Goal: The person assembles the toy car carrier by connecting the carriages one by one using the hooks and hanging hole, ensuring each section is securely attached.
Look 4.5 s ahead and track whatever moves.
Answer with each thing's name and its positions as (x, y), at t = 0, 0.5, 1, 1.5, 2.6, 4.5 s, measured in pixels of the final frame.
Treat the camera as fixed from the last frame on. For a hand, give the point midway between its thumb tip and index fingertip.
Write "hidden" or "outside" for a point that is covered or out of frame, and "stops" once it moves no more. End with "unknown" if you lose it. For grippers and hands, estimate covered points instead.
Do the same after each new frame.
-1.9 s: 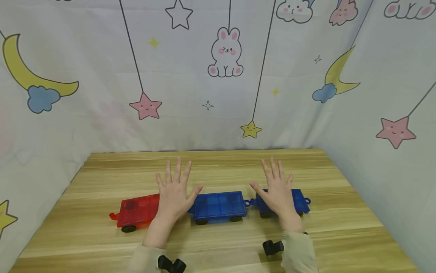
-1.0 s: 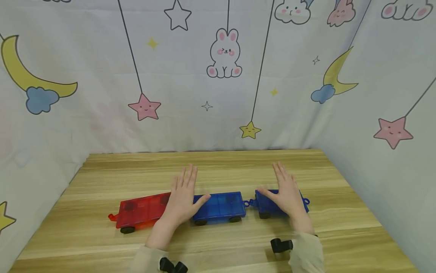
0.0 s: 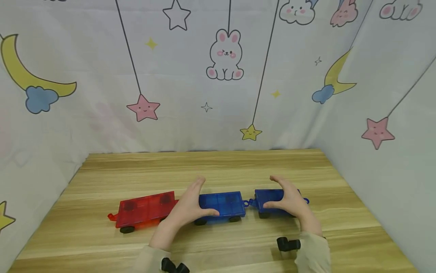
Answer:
left hand: (209, 192) (211, 200) (214, 206) (210, 205) unknown
right hand: (262, 189) (259, 201) (257, 206) (253, 204) (253, 204) unknown

